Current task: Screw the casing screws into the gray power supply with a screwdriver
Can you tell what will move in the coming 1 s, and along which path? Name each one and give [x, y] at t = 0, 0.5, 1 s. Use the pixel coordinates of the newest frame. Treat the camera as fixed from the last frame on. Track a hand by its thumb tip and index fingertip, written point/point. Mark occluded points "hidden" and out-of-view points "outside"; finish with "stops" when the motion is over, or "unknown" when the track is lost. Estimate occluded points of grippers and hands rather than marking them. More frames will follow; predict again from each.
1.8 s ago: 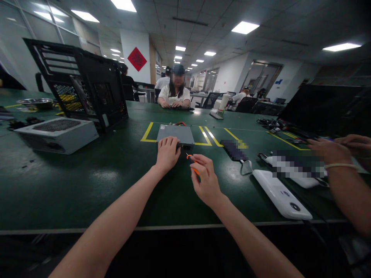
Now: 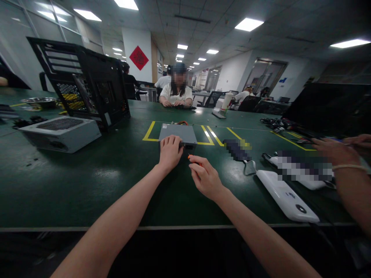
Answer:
gray power supply with colored cables: [177, 137] [178, 138] [175, 147]
orange and black screwdriver: [192, 161] [215, 165] [200, 174]
left hand: [181, 147]/[182, 142] [181, 148]/[182, 141] [177, 162]/[179, 150]
right hand: [194, 171]/[187, 167] [213, 155]/[218, 150] [190, 146]/[189, 146]

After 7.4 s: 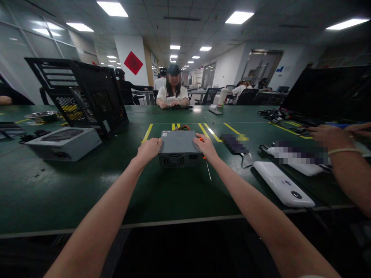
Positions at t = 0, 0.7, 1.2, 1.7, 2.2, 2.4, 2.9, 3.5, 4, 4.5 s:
orange and black screwdriver: [205, 157] [209, 152] [213, 154] [214, 153] [214, 153] [214, 153] [213, 155] [214, 154] [214, 154] [206, 164]
left hand: [161, 139]/[159, 146] [162, 135]/[166, 142] [178, 147]/[187, 153] [170, 160]/[171, 162] [174, 170]/[168, 172] [174, 170]/[169, 171] [176, 170]/[174, 167] [174, 171]/[174, 169] [179, 165]/[178, 164] [183, 169]/[188, 168]
right hand: [195, 139]/[194, 135] [206, 135]/[204, 138] [210, 137]/[209, 139] [212, 136]/[210, 138] [211, 136]/[210, 139] [211, 137]/[210, 139] [208, 137]/[209, 139] [209, 137]/[210, 139] [214, 133]/[216, 135] [204, 148]/[208, 152]

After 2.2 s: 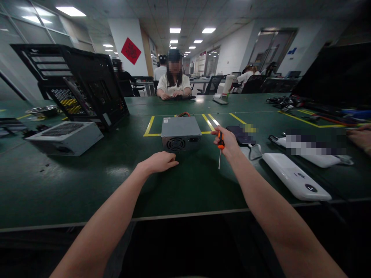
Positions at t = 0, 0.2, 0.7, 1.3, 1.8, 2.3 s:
orange and black screwdriver: [221, 144] [220, 145] [219, 146] [220, 146] [221, 145] [215, 157]
left hand: [178, 163]/[172, 165] [179, 163]/[173, 164] [181, 163]/[178, 160] [179, 164]/[178, 162] [183, 158]/[182, 157] [188, 162]/[193, 161]
right hand: [218, 127]/[216, 129] [217, 127]/[217, 129] [215, 128]/[215, 130] [215, 127]/[217, 130] [222, 123]/[224, 125] [213, 139]/[217, 143]

